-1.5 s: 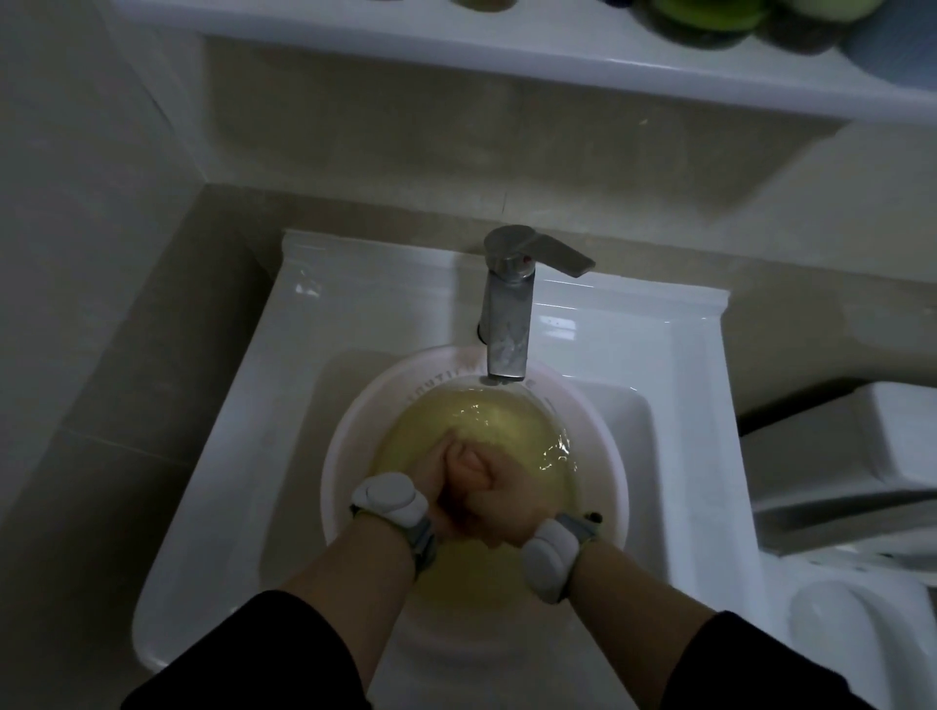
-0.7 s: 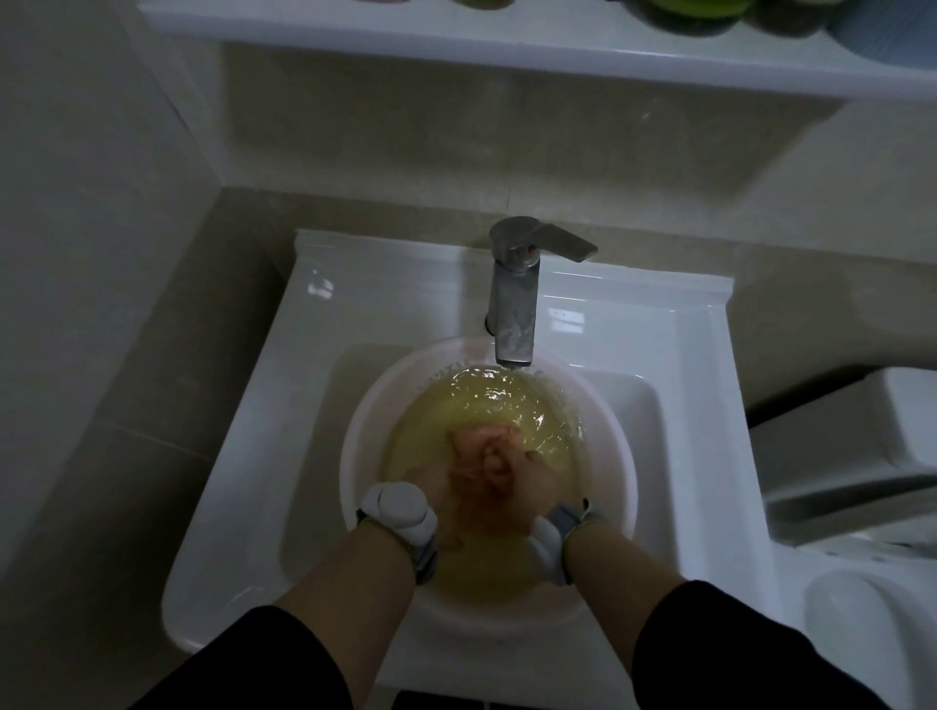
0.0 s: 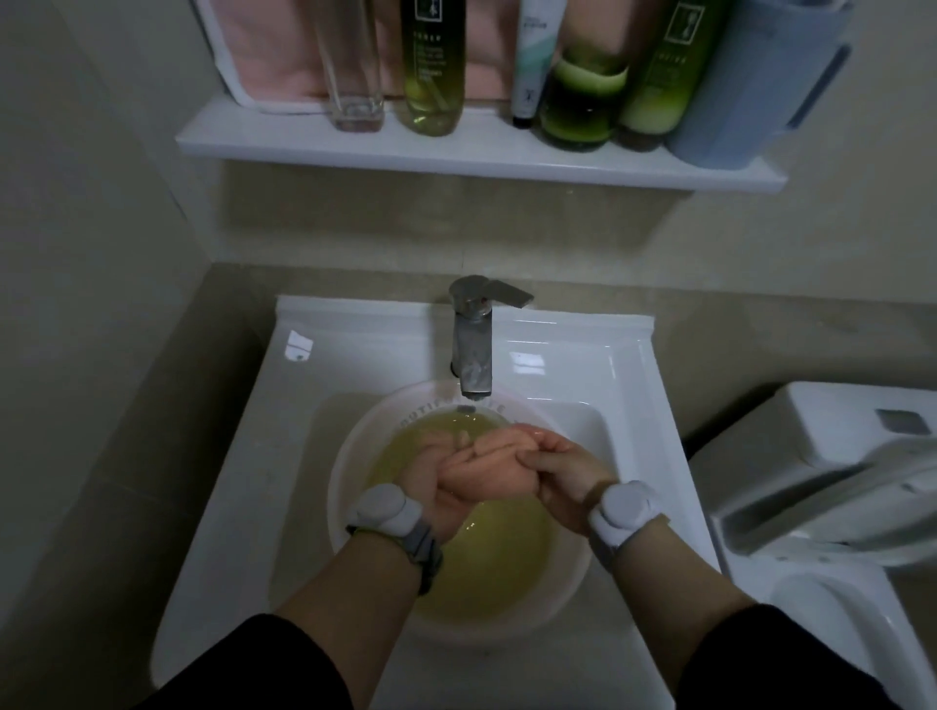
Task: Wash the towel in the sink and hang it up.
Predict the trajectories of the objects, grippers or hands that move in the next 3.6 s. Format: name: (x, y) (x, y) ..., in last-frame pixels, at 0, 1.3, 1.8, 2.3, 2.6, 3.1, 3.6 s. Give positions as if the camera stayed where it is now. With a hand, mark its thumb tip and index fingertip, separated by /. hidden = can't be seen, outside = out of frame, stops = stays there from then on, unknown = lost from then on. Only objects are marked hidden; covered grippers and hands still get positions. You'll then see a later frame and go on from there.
small pink towel: (488, 466) (444, 463) (445, 488) (442, 479) (449, 467) (453, 507) (461, 477)
left hand: (463, 449)/(473, 444) (479, 491)/(471, 490) (438, 446)/(448, 445) (438, 443)/(449, 450) (417, 399)/(471, 440) (477, 509)/(483, 493) (449, 478)/(446, 477)
right hand: (513, 457)/(499, 434) (446, 425)/(446, 452) (473, 458)/(470, 452) (442, 509)/(446, 513) (462, 508)/(462, 494) (486, 474)/(469, 448) (455, 503)/(461, 501)

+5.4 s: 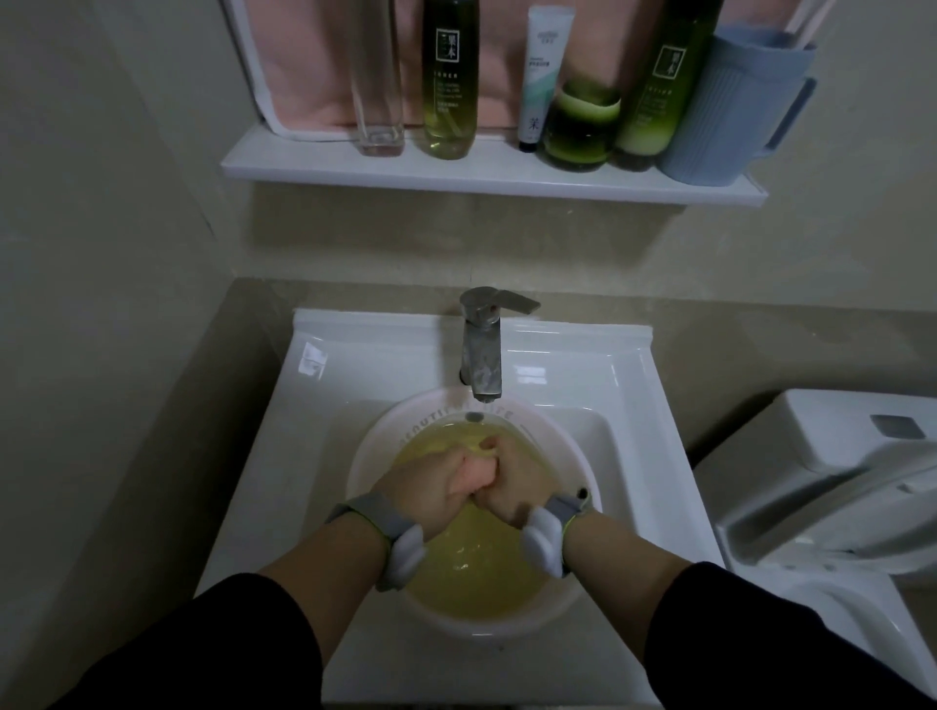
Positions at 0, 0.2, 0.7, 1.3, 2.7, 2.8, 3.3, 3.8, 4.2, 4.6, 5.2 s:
small pink towel: (473, 473) (469, 463) (512, 457) (515, 448) (488, 435) (471, 434) (436, 476) (358, 483) (138, 616) (176, 601) hidden
left hand: (473, 479)/(469, 459) (481, 476)/(476, 488) (522, 485)/(516, 488) (495, 434)/(492, 413) (482, 373)/(465, 402) (456, 348)/(445, 395) (381, 368)/(379, 381) (35, 385)/(98, 430) outside outside/(72, 373) unknown
right hand: (473, 488)/(479, 450) (500, 506)/(478, 444) (533, 463)/(533, 421) (521, 486)/(534, 485) (521, 338)/(520, 345) (511, 330)/(492, 329) (437, 317)/(424, 333) (291, 478)/(251, 428) (147, 397)/(144, 437) outside unknown

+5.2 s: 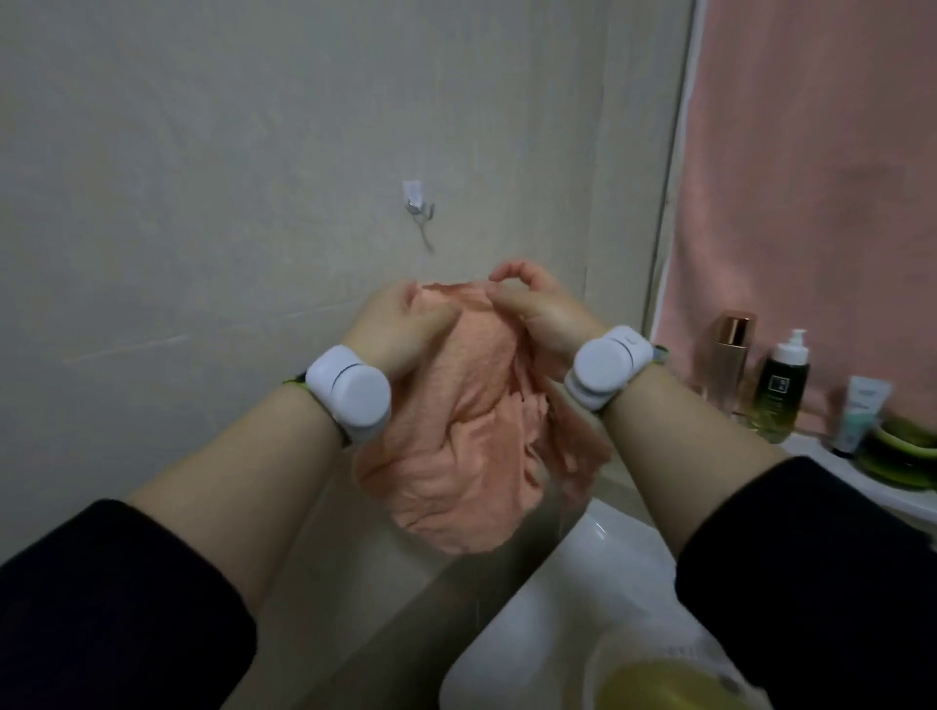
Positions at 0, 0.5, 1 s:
small pink towel: (466, 425) (434, 326) (452, 380)
left hand: (458, 300)/(449, 302) (392, 167)/(414, 165) (431, 309)/(422, 241)
right hand: (482, 299)/(490, 283) (450, 177)/(427, 171) (446, 298)/(433, 297)

